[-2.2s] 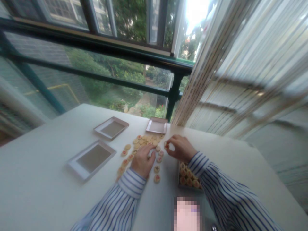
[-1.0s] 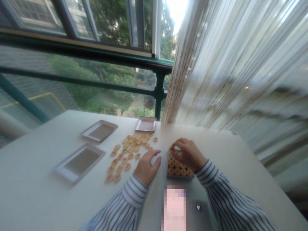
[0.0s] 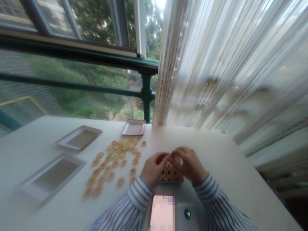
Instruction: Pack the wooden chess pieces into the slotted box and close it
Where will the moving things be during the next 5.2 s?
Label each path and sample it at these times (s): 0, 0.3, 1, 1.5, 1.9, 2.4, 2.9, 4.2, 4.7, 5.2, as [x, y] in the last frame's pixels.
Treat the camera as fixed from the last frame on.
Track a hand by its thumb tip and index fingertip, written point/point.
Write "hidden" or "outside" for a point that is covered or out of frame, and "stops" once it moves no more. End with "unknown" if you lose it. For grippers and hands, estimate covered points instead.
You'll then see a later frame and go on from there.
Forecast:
round wooden chess piece: [171, 157] [172, 155] [173, 151] [172, 152] [172, 152] [172, 153] [172, 154] [179, 162] stops
left hand: [169, 158]/[170, 155] [172, 155]/[172, 153] [171, 150]/[173, 149] [171, 150]/[172, 149] [171, 150]/[172, 150] [171, 150]/[172, 151] [171, 151]/[173, 152] [163, 148]/[164, 147] stops
right hand: [173, 160]/[172, 155] [174, 157]/[173, 153] [175, 153]/[174, 150] [174, 154]/[173, 151] [174, 155]/[174, 151] [174, 156]/[172, 152] [174, 157]/[173, 154] [180, 163]/[180, 162] stops

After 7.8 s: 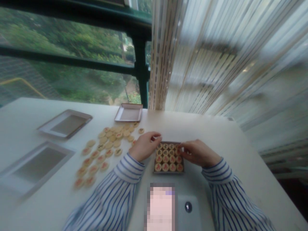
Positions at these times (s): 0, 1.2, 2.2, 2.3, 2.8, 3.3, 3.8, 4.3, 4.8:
round wooden chess piece: hidden hidden [125, 176] [125, 176] [126, 175] [127, 174] [128, 173] [127, 171] [133, 168]
left hand: [161, 138]/[161, 137] [153, 132]/[154, 128] [124, 154]/[126, 147] [123, 158]/[125, 150] [127, 170]/[128, 166] [128, 174]/[130, 168] [129, 173]/[130, 166] [129, 173]/[129, 164] [134, 169]/[135, 160]
right hand: [182, 153]/[179, 152] [183, 146]/[181, 148] [170, 155]/[170, 156] [168, 156]/[168, 158] [158, 162]/[160, 163] [154, 167]/[155, 167] [154, 170]/[154, 169] [157, 168]/[158, 168] [160, 165]/[161, 166]

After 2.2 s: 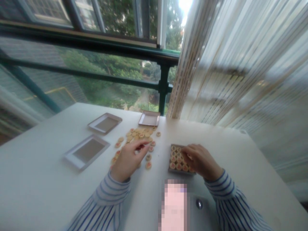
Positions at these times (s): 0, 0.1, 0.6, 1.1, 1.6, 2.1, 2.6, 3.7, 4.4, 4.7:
round wooden chess piece: [149, 166] [149, 166] [148, 166] [148, 166] [148, 165] [150, 162] [155, 160] [173, 148] [182, 144] [183, 143]
left hand: [150, 148]/[150, 143] [148, 151]/[149, 146] [149, 163]/[149, 159] [148, 167]/[149, 162] [149, 167]/[150, 161] [150, 165]/[150, 158] [155, 162]/[155, 155] [172, 150]/[173, 142] [182, 146]/[182, 139] [183, 145]/[183, 139]
right hand: [184, 155]/[183, 156] [182, 155]/[182, 157] [173, 158]/[175, 161] [170, 163]/[170, 164] [170, 166]/[169, 165] [173, 164]/[173, 165] [176, 161]/[176, 163] [185, 152]/[183, 153] [188, 147]/[185, 144] [188, 147]/[185, 143]

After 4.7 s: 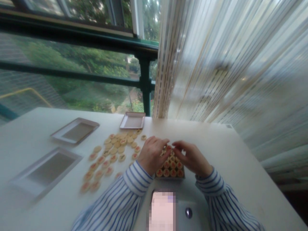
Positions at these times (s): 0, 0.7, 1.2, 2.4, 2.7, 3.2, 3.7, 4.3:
round wooden chess piece: [168, 148] [169, 148] [170, 149] [170, 147] [170, 148] [171, 151] [174, 153] [174, 156]
left hand: [169, 150]/[170, 142] [170, 152]/[171, 144] [168, 149]/[169, 146] [169, 146]/[170, 146] [169, 147]/[170, 147] [166, 147]/[167, 146] [160, 143]/[161, 143] [159, 144]/[160, 144]
right hand: [175, 151]/[172, 147] [172, 152]/[170, 148] [174, 150]/[171, 148] [171, 152]/[170, 145] [171, 153]/[170, 146] [172, 154]/[171, 151] [174, 156]/[173, 153] [174, 158]/[174, 157]

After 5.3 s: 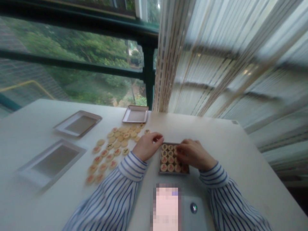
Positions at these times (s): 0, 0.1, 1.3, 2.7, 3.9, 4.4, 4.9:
right hand: [178, 155]/[178, 153] [178, 155]/[178, 153] [179, 154]/[177, 153] [179, 155]/[177, 154] [184, 154]/[183, 154] [185, 154]/[182, 153] [184, 146]/[182, 143]

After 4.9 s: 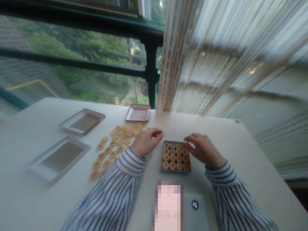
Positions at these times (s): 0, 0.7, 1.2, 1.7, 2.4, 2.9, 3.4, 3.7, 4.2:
round wooden chess piece: hidden [140, 149] [140, 149] [140, 149] [141, 148] [142, 146] [149, 146] [154, 144] [162, 140]
left hand: [163, 135]/[163, 134] [146, 130]/[145, 129] [142, 142]/[141, 139] [142, 148]/[142, 144] [142, 147]/[142, 145] [143, 146]/[143, 144] [150, 146]/[149, 145] [155, 145]/[153, 143] [164, 141]/[162, 139]
right hand: [186, 144]/[184, 142] [184, 146]/[181, 145] [174, 147]/[172, 145] [168, 147]/[165, 145] [168, 149]/[165, 146] [172, 149]/[169, 145] [178, 147]/[175, 144] [179, 146]/[176, 142] [178, 140]/[175, 138]

